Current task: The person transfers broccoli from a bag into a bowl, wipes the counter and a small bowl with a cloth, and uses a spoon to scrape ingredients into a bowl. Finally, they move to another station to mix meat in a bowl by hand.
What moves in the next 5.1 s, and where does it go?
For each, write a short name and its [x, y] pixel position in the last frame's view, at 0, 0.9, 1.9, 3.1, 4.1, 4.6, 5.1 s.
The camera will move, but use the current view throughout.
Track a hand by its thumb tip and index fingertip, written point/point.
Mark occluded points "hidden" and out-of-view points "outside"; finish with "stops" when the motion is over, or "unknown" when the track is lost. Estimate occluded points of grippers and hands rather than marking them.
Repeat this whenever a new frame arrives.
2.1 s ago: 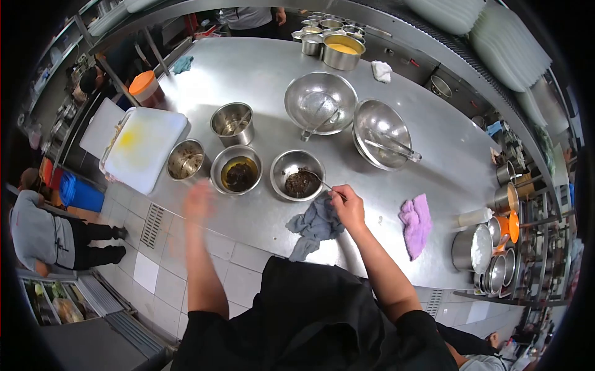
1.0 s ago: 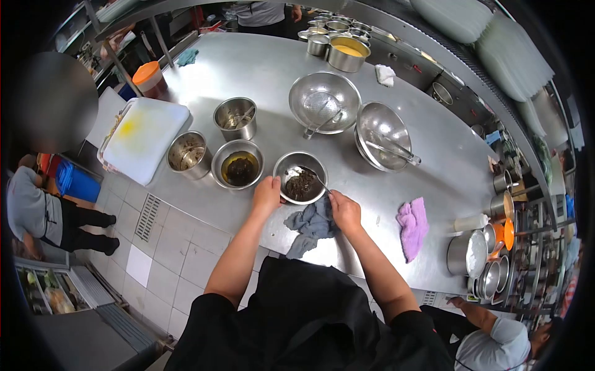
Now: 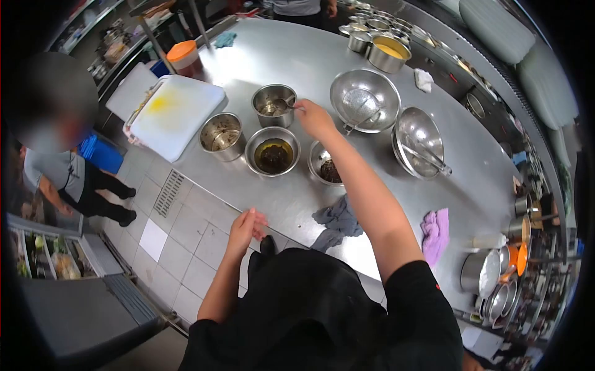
gray cloth: [337, 222] [227, 217] [347, 272] [312, 249] [383, 231] [419, 239] [406, 242]
left hand: [252, 206]/[262, 215] [226, 250]/[221, 257] [230, 286]/[225, 289] [209, 253]/[206, 255] [375, 238]/[379, 219] [411, 244]/[418, 231] [300, 279]/[296, 283]
right hand: [297, 108]/[299, 102] [240, 232]/[229, 224] [358, 283]/[355, 272] [304, 258]/[299, 248] [429, 247]/[434, 242] [439, 237]/[446, 230] [417, 221]/[417, 211]

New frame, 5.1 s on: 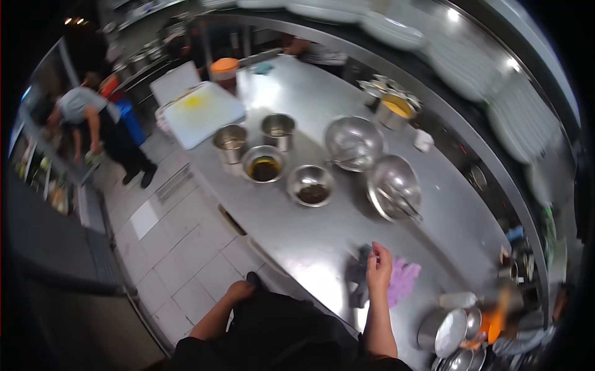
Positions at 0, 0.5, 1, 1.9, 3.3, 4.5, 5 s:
steel bowl with white residue: hidden hidden hidden [119, 68] [119, 68] [106, 75] [107, 77]
left hand: [255, 288]/[251, 291] [184, 284]/[187, 286] [151, 230]/[151, 230] [133, 154]/[133, 158] [132, 69]/[133, 71] [107, 79]/[104, 82] [109, 82]/[105, 83]
right hand: [371, 252]/[373, 244] [206, 218]/[205, 215] [166, 159]/[166, 159] [135, 110]/[136, 112] [142, 65]/[143, 66] [125, 74]/[123, 77] [122, 75]/[123, 78]

